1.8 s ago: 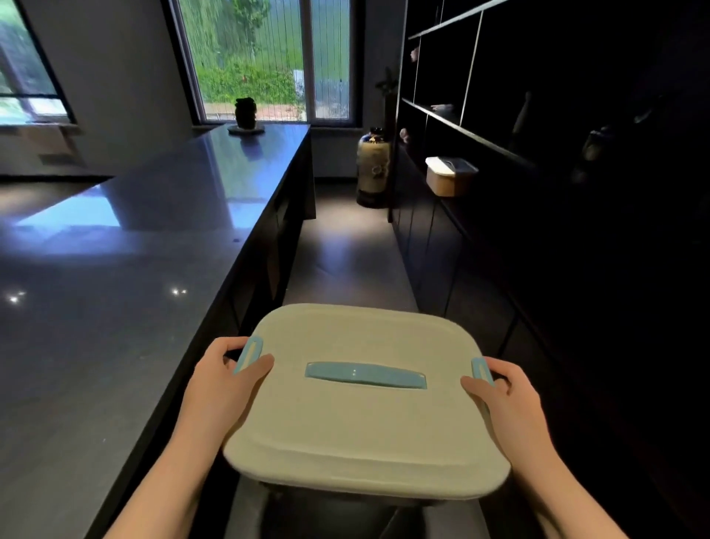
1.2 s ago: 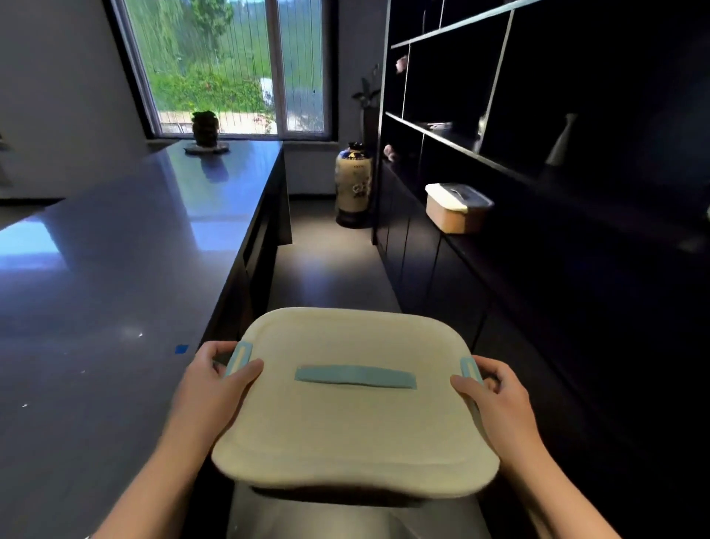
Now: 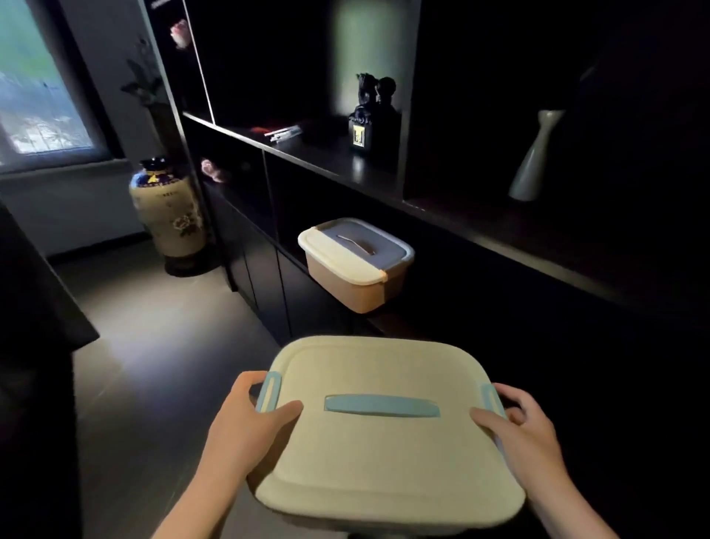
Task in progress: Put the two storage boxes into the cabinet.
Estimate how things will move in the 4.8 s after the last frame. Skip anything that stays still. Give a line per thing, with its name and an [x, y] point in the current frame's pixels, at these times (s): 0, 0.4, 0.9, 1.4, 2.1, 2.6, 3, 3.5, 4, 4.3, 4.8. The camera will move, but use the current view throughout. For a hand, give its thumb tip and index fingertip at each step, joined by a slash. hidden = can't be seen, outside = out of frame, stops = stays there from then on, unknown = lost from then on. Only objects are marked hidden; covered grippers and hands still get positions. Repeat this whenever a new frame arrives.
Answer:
blue storage box with white lid: [383, 426] [431, 367] [454, 335] [452, 320] stops
black cabinet door, right-hinged: [403, 393] [403, 393] [403, 393] [403, 393] [403, 393] [403, 393] [395, 389] [396, 419] [386, 471] [404, 526] outside
left hand: [300, 398]/[273, 373] [372, 331]/[361, 302] [404, 290]/[395, 274] [404, 314]/[416, 305] [357, 322]/[369, 303] [331, 330]/[346, 323] [333, 336]/[351, 324] [303, 374]/[315, 371] [263, 474]/[271, 470] outside [284, 525]/[291, 532]
right hand: [467, 419]/[484, 391] [503, 374]/[529, 365] [516, 344]/[539, 348] [416, 327]/[452, 328] [354, 344]/[355, 319] [337, 347]/[351, 315] [335, 344]/[357, 319] [296, 377]/[311, 359] [273, 466]/[280, 456] outside outside

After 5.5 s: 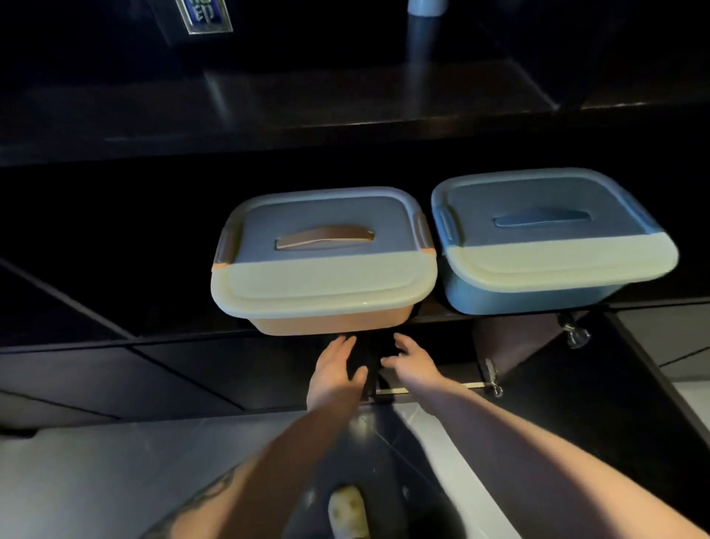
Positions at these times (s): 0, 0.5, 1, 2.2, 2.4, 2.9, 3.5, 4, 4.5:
orange storage box with white lid: [325, 259] [325, 259] [325, 259] [325, 259] [325, 259] [325, 259] [326, 261] [328, 269] [327, 300]
black cabinet door, left-hinged: [255, 372] [274, 372] [250, 417] [106, 523] [131, 389] stops
left hand: [362, 365]/[351, 334] [360, 384]/[340, 354] [344, 507]/[303, 480] outside outside [251, 328]/[256, 311] [241, 267]/[230, 255] [240, 261]/[232, 250] [246, 296]/[215, 263]
right hand: [384, 362]/[393, 336] [373, 358]/[376, 345] [349, 479]/[350, 471] outside outside [406, 298]/[398, 277] [401, 268]/[414, 240] [404, 273]/[425, 248] [410, 311]/[428, 286]

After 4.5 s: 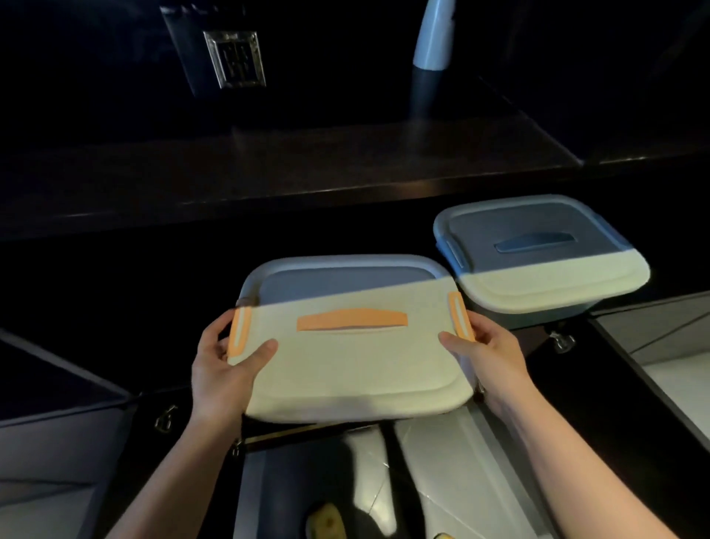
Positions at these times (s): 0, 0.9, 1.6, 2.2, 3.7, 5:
blue storage box with white lid: [538, 259] [538, 259] [538, 259] [538, 259] [538, 259] [558, 265]
orange storage box with white lid: [352, 337] [376, 497] [343, 422] [334, 404] [331, 394] [331, 394]
left hand: [273, 342]/[236, 310] [315, 530]/[287, 500] [304, 445]/[288, 426] [332, 439]/[324, 413] [446, 347]/[452, 329] [494, 276]/[458, 246]
right hand: [438, 341]/[448, 314] [438, 487]/[441, 455] [379, 416]/[385, 404] [347, 434]/[343, 412] [508, 363]/[498, 333] [608, 264]/[612, 234]

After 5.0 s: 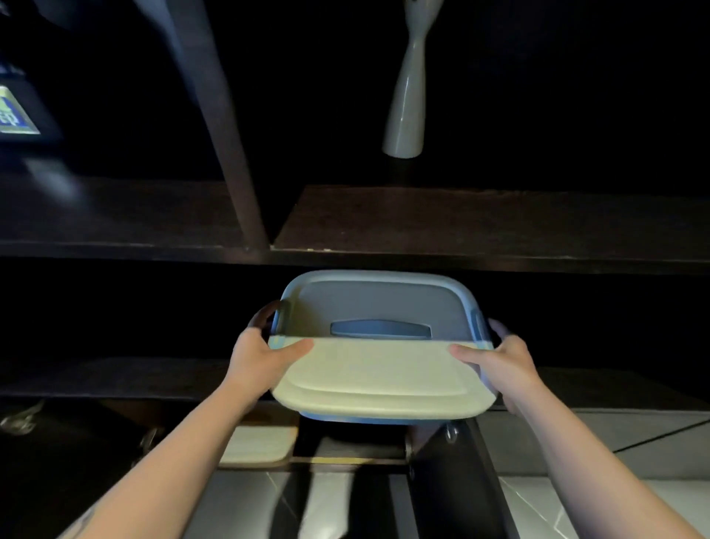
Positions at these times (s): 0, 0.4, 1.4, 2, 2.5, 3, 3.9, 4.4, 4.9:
blue storage box with white lid: [380, 346] [350, 442] [342, 478] [349, 458] [348, 441] [345, 428] [337, 423] stops
black cabinet door, left-hinged: [55, 467] [55, 467] [55, 467] [55, 467] [55, 467] [55, 467] [55, 467] [55, 467] [72, 490]
left hand: [310, 343]/[286, 305] [263, 448]/[227, 385] [296, 496]/[287, 459] [316, 473]/[301, 443] [339, 476]/[337, 448] [329, 458]/[325, 438] outside outside outside
right hand: [454, 354]/[485, 320] [431, 458]/[465, 403] [384, 482]/[402, 455] [379, 469]/[394, 442] [351, 474]/[356, 447] [350, 457]/[355, 436] outside outside outside

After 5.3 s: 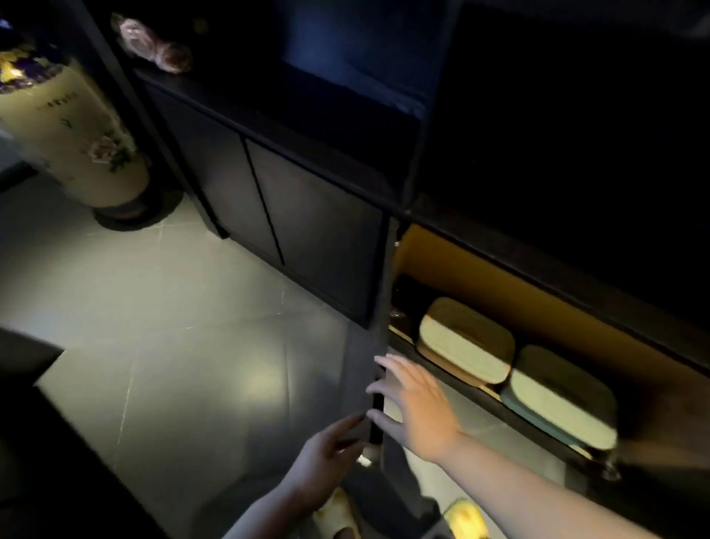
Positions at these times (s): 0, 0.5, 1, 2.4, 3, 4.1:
black cabinet door, right-hinged: outside outside outside outside outside [645, 456]
black cabinet door, left-hinged: [383, 333] [408, 330] [403, 321] [448, 311] stops
left hand: [361, 450]/[365, 415] [530, 414]/[523, 376] [564, 370]/[545, 345] outside outside [594, 394]/[593, 386]
right hand: [368, 408]/[366, 390] [545, 399]/[540, 380] [584, 360]/[579, 350] outside outside [633, 398]/[645, 409]

